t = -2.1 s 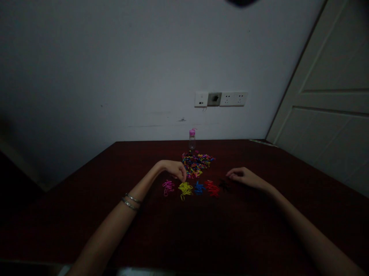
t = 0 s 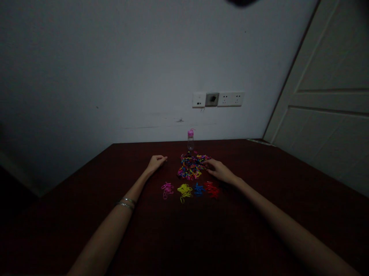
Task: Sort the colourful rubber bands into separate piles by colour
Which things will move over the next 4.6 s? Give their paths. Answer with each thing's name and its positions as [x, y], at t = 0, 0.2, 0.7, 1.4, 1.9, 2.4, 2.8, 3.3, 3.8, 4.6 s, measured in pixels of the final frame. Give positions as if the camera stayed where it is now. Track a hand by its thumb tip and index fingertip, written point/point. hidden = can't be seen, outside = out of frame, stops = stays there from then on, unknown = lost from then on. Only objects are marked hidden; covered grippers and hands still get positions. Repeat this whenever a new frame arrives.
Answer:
yellow rubber band: hidden hidden [204, 162] [191, 171] hidden hidden hidden hidden hidden hidden
right hand: [208, 170]/[203, 164] [208, 170]/[203, 164] [209, 169]/[203, 163] [196, 177]/[190, 171] [200, 170]/[194, 165] [212, 165]/[209, 163] [209, 167]/[206, 164] [210, 166]/[206, 162] [208, 167]/[203, 162] [207, 166]/[202, 160]

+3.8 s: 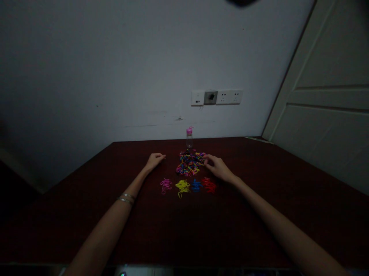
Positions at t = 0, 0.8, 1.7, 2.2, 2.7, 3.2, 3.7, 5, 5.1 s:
black rubber band: hidden hidden hidden [181, 163] [218, 178] hidden hidden hidden hidden
left hand: [166, 155]/[165, 160] [170, 160]/[169, 162] [175, 174]/[175, 174] [180, 165]/[181, 166] [216, 176]/[218, 175] [175, 147]/[176, 145] [166, 147]/[166, 148] stops
right hand: [206, 164]/[201, 160] [205, 163]/[200, 157] [222, 162]/[217, 159] [221, 162]/[217, 159] [222, 162]/[217, 159] [222, 162]/[217, 160] [220, 160]/[215, 158] [214, 160]/[212, 161] [214, 161]/[212, 162]

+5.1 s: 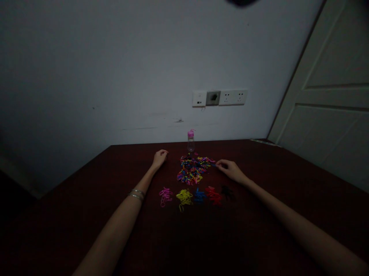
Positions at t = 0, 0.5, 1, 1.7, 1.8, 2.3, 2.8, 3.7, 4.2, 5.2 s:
blue rubber band: [214, 165] [201, 186] hidden hidden hidden hidden hidden hidden hidden hidden
red rubber band: hidden hidden hidden [177, 170] [176, 170] [183, 167] [211, 190] hidden hidden hidden
pink rubber band: hidden hidden hidden hidden hidden hidden hidden [212, 160] [212, 160] [190, 164]
left hand: [166, 152]/[168, 153] [172, 156]/[173, 156] [179, 173]/[180, 171] [177, 171]/[177, 170] [176, 170]/[176, 169] [183, 169]/[182, 168] [209, 190]/[212, 191] [162, 154]/[162, 155] [164, 155]/[164, 156] [165, 156]/[165, 158]
right hand: [218, 166]/[215, 166] [206, 185]/[205, 186] [207, 188]/[204, 188] [220, 171]/[218, 172] [220, 171]/[218, 171] [220, 171]/[218, 172] [221, 171]/[217, 171] [219, 166]/[214, 162] [215, 162]/[214, 162] [193, 165]/[193, 166]

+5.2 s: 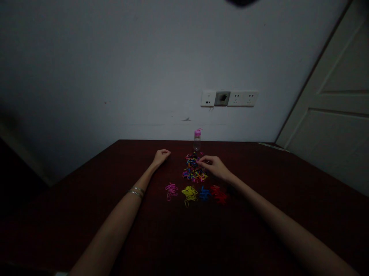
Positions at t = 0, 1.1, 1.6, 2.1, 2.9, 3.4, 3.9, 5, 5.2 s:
yellow rubber band: hidden hidden [184, 168] [180, 171] [184, 177] [190, 185] hidden hidden hidden
pink rubber band: hidden [220, 163] [220, 163] [220, 163] [220, 163] [220, 163] [221, 162] [200, 160] [181, 181]
left hand: [171, 153]/[170, 155] [184, 163]/[185, 163] [183, 169]/[184, 170] [179, 170]/[180, 171] [183, 179]/[184, 179] [190, 184]/[189, 182] [181, 157]/[179, 160] [178, 156]/[177, 159] [178, 156]/[177, 159]
right hand: [199, 163]/[198, 165] [227, 156]/[226, 156] [233, 158]/[231, 158] [232, 159]/[230, 159] [233, 160]/[230, 160] [232, 161]/[230, 160] [224, 163]/[221, 160] [203, 163]/[199, 161] [186, 181]/[179, 177]

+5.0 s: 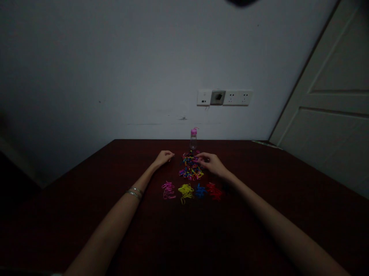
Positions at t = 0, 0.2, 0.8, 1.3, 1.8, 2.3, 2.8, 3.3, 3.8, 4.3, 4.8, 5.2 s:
pink rubber band: [197, 159] [178, 180] hidden hidden hidden hidden hidden hidden hidden hidden hidden hidden
blue rubber band: hidden hidden hidden hidden [181, 166] [199, 191] hidden hidden hidden hidden hidden hidden
black rubber band: hidden hidden hidden hidden hidden hidden hidden hidden [214, 168] [218, 169] [228, 187] hidden
left hand: [175, 155]/[174, 158] [175, 155]/[174, 158] [179, 160]/[179, 161] [179, 165]/[180, 166] [179, 166]/[181, 168] [196, 190]/[199, 192] [193, 163]/[192, 165] [179, 153]/[178, 157] [179, 154]/[178, 157] [179, 156]/[179, 158] [179, 157]/[179, 159] [181, 160]/[181, 161]
right hand: [199, 162]/[196, 159] [183, 179]/[176, 176] [202, 158]/[198, 155] [224, 158]/[221, 155] [224, 159]/[221, 156] [224, 160]/[220, 157] [212, 167]/[211, 167] [212, 169]/[211, 170] [217, 167]/[216, 168] [220, 168]/[220, 169] [233, 187]/[230, 187] [234, 175]/[232, 176]

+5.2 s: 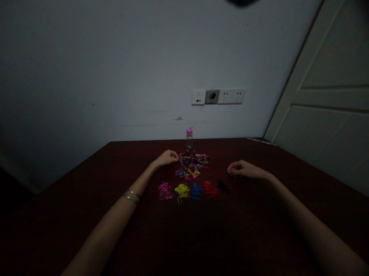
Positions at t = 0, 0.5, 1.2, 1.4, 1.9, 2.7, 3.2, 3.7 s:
pink rubber band: hidden hidden [178, 165] [179, 164] [173, 173] hidden hidden hidden
left hand: [178, 160]/[178, 161] [176, 171]/[179, 171] [176, 167]/[178, 168] [176, 164]/[178, 165] [169, 173]/[172, 174] [163, 153]/[162, 157] [158, 152]/[159, 157] [158, 153]/[159, 157]
right hand: [230, 173]/[228, 174] [230, 172]/[229, 174] [229, 173]/[228, 175] [229, 173]/[228, 174] [229, 173]/[227, 174] [229, 173]/[227, 174] [228, 171]/[225, 172] [203, 175]/[199, 174]

